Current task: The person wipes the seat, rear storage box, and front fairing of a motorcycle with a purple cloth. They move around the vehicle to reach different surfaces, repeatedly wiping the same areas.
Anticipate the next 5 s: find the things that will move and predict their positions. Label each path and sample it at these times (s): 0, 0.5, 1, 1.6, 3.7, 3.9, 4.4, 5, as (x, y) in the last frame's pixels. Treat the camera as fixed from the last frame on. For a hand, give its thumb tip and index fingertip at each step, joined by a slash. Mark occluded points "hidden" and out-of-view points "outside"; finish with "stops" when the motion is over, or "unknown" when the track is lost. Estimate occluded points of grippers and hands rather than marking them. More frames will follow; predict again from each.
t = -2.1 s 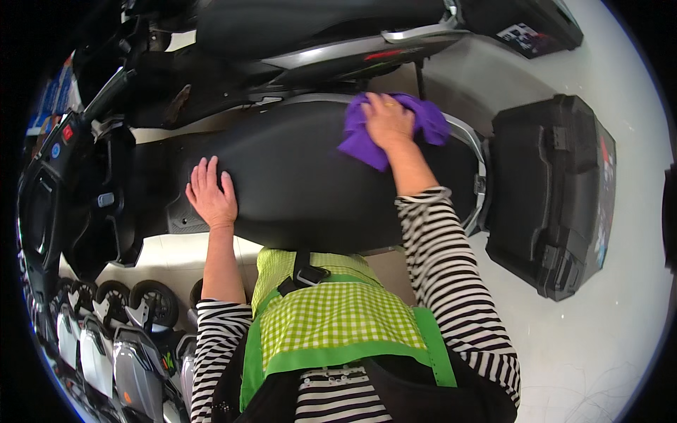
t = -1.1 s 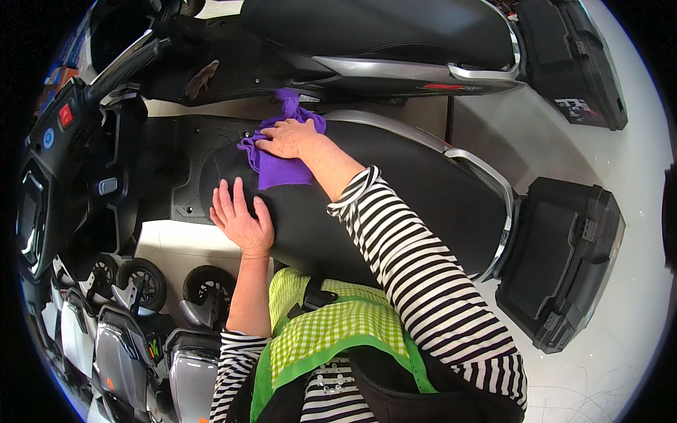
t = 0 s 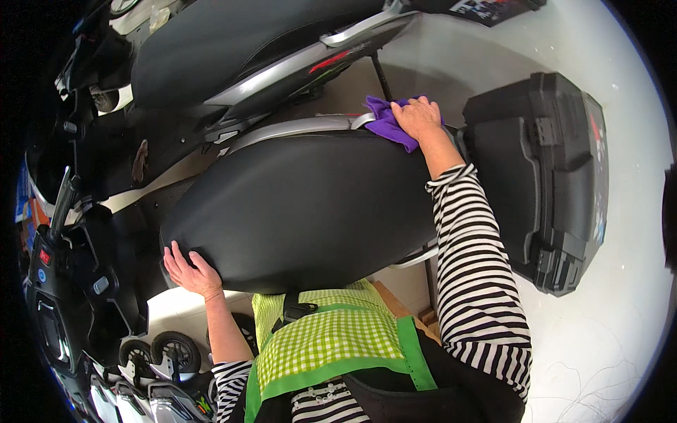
purple cloth: (394, 122) (433, 121) (437, 223) (550, 295) (593, 211) (584, 247) (541, 265) (526, 231)
left hand: (190, 253)/(172, 242) (184, 246)/(167, 236) (177, 238)/(161, 227) (231, 174)/(214, 145) (558, 207)/(581, 207) (559, 202)/(580, 199) (575, 229)/(582, 206) (578, 231)/(584, 206)
right hand: (394, 105)/(408, 109) (427, 134)/(442, 132) (418, 245)/(433, 235) (559, 310)/(557, 295) (595, 211)/(599, 198) (580, 253)/(584, 238) (545, 256)/(563, 251) (541, 219)/(548, 218)

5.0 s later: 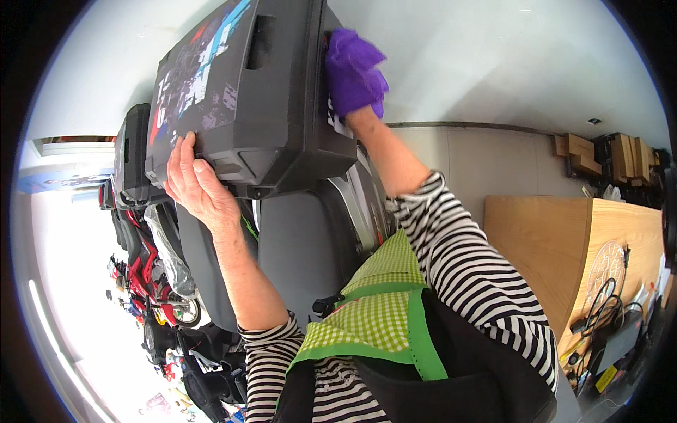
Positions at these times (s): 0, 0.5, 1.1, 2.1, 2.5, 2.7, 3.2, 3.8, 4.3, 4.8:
purple cloth: (354, 72) (361, 130) (378, 90) (400, 91) (387, 106) (376, 128) (375, 150) (248, 15) (209, 166) (302, 289)
left hand: (198, 161)/(191, 134) (204, 147)/(199, 121) (204, 136)/(203, 117) (247, 127)/(230, 122) (289, 309)/(277, 315) (300, 327)/(291, 334) stops
right hand: (329, 55)/(330, 39) (339, 115)/(336, 94) (366, 66)/(350, 73) (341, 75)/(341, 79) (324, 132)/(326, 132) (318, 143)/(320, 142) (327, 66)/(326, 64) (227, 23)/(243, 5) (210, 171)/(186, 167) (322, 304)/(300, 300)

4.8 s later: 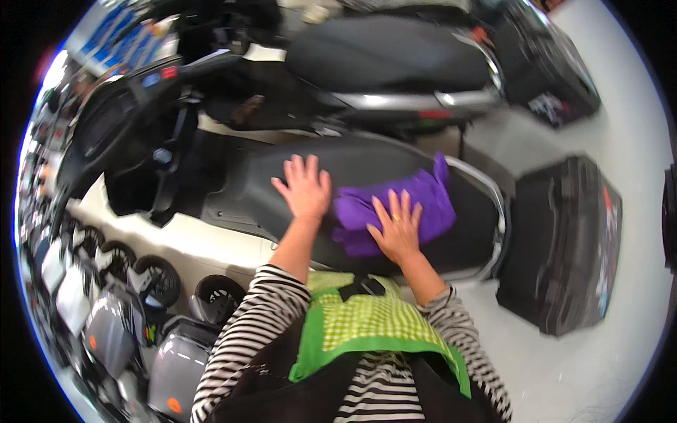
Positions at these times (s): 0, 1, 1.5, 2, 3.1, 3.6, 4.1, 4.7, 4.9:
purple cloth: (394, 209) (472, 188) (473, 223) (425, 162) (482, 178) (483, 226) (392, 294) (442, 274) (432, 271)
right hand: (369, 227)/(376, 200) (471, 193)/(482, 187) (464, 234)/(484, 227) (408, 150)/(413, 153) (482, 176)/(489, 177) (467, 235)/(479, 229) (407, 299)/(408, 292) (455, 274)/(450, 267) (431, 278)/(431, 270)

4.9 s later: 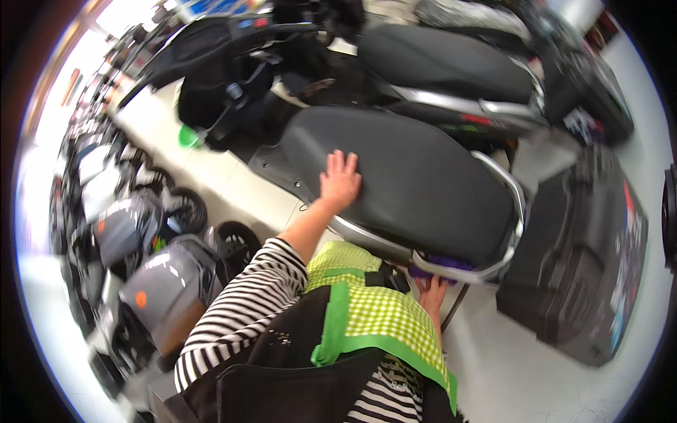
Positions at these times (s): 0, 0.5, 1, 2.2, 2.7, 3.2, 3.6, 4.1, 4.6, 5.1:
purple cloth: (439, 269) (394, 258) (384, 200) (364, 151) (407, 146) (311, 126) (301, 175) (347, 228) (333, 214) (322, 207)
left hand: (356, 177)/(352, 157) (383, 240)/(381, 227) (372, 174)/(377, 183) (380, 163)/(382, 150) (425, 154)/(430, 143) (325, 112)/(318, 108) (310, 175)/(298, 176) (358, 226)/(351, 226) (338, 209)/(335, 212) (323, 202)/(322, 205)
right hand: (436, 274)/(439, 268) (397, 279)/(392, 257) (430, 198)/(428, 181) (426, 183)/(430, 171) (428, 183)/(440, 169) (426, 186)/(434, 176) (425, 185)/(433, 174) (442, 184)/(450, 172) (442, 190)/(459, 175) (434, 185)/(452, 169)

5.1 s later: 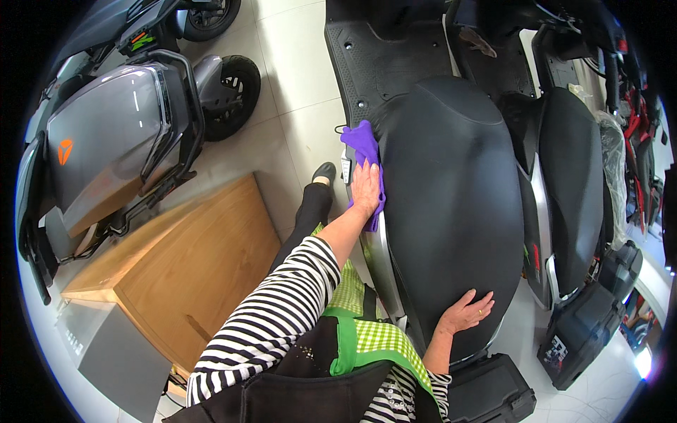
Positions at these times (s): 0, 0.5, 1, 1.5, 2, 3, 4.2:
purple cloth: (365, 164) (333, 198) (352, 136) (352, 248) (351, 177) (480, 147) (501, 174)
left hand: (373, 166)/(364, 159) (328, 195)/(325, 195) (355, 163)/(355, 148) (347, 252)/(351, 249) (357, 200)/(357, 193) (450, 158)/(465, 143) (503, 159)/(504, 149)
right hand: (473, 291)/(493, 293) (480, 252)/(506, 244) (488, 205)/(513, 184) (488, 201)/(508, 177) (483, 199)/(505, 178) (450, 195)/(479, 178) (408, 341)/(415, 348)

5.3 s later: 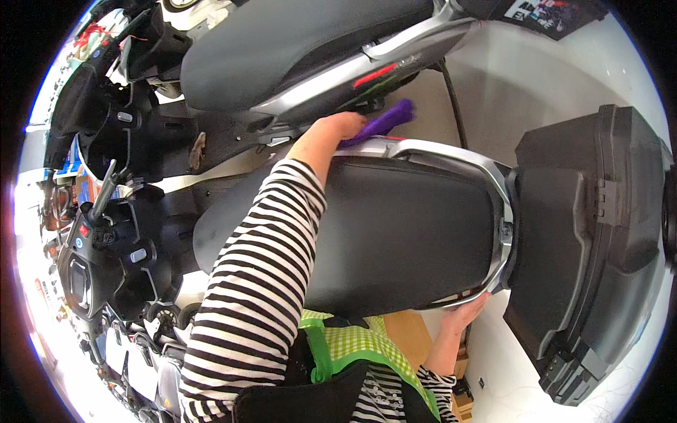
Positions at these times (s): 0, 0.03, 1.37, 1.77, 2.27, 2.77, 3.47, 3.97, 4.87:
purple cloth: (379, 124) (365, 123) (439, 342) (459, 394) (546, 326) (575, 278) (635, 299) (582, 366) (648, 193)
left hand: (362, 130)/(363, 129) (347, 131)/(349, 130) (413, 336)/(438, 323) (410, 367)/(442, 361) unknown
right hand: (490, 295)/(484, 286) (490, 295)/(483, 287) (460, 354)/(462, 333) (476, 409)/(489, 392) (551, 316)/(569, 314) (583, 263)/(586, 261) (638, 313)/(646, 297) (581, 362)/(603, 355) (653, 204)/(659, 175)

